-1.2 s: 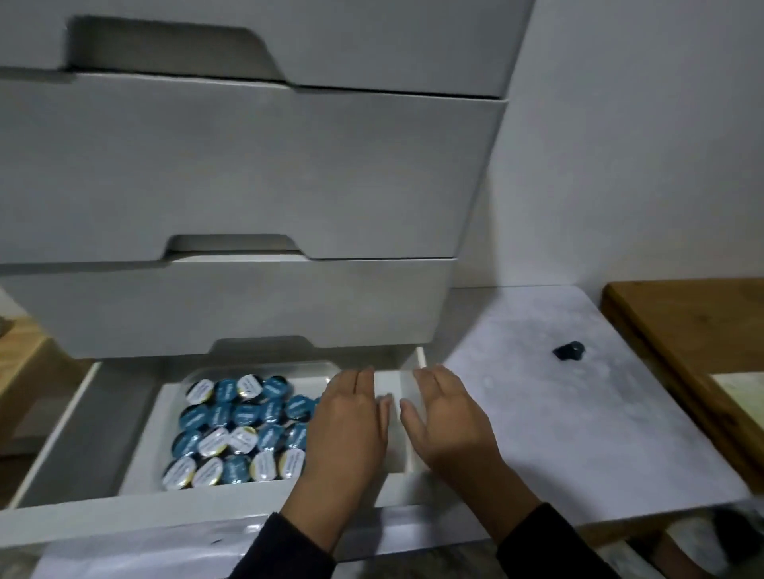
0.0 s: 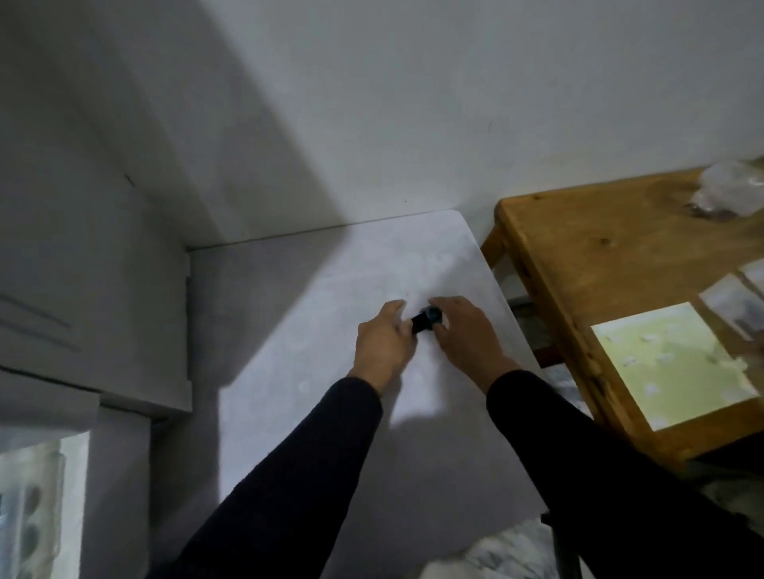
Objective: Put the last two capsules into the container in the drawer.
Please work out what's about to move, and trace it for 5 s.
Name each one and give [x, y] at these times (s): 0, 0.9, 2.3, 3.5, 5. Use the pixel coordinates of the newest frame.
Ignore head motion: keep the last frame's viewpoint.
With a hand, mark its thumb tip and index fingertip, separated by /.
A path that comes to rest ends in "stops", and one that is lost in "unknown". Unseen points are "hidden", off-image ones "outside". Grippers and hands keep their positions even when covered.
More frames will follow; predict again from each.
blue-lidded capsule: [419, 324] [412, 318] outside outside hidden
blue-lidded capsule: [432, 315] [437, 325] outside outside hidden
left hand: [408, 321]/[404, 301] [399, 321]/[406, 312] outside outside unknown
right hand: [436, 317]/[434, 297] [433, 327]/[435, 312] outside outside outside

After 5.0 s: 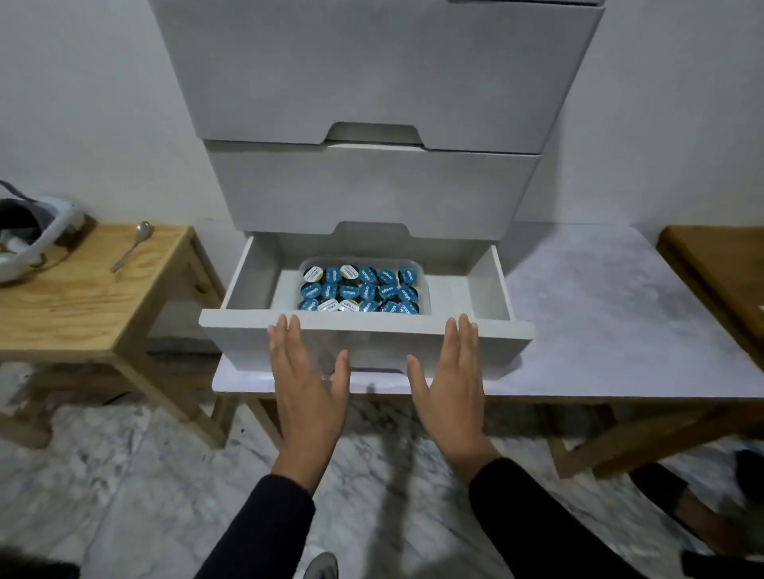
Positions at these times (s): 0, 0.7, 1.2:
white drawer: [368, 313] [364, 317] [365, 281]
left hand: [342, 349]/[291, 314] [318, 333]/[236, 327] [326, 281]/[254, 275]
right hand: [412, 352]/[455, 315] [410, 334]/[481, 334] [411, 282]/[473, 279]

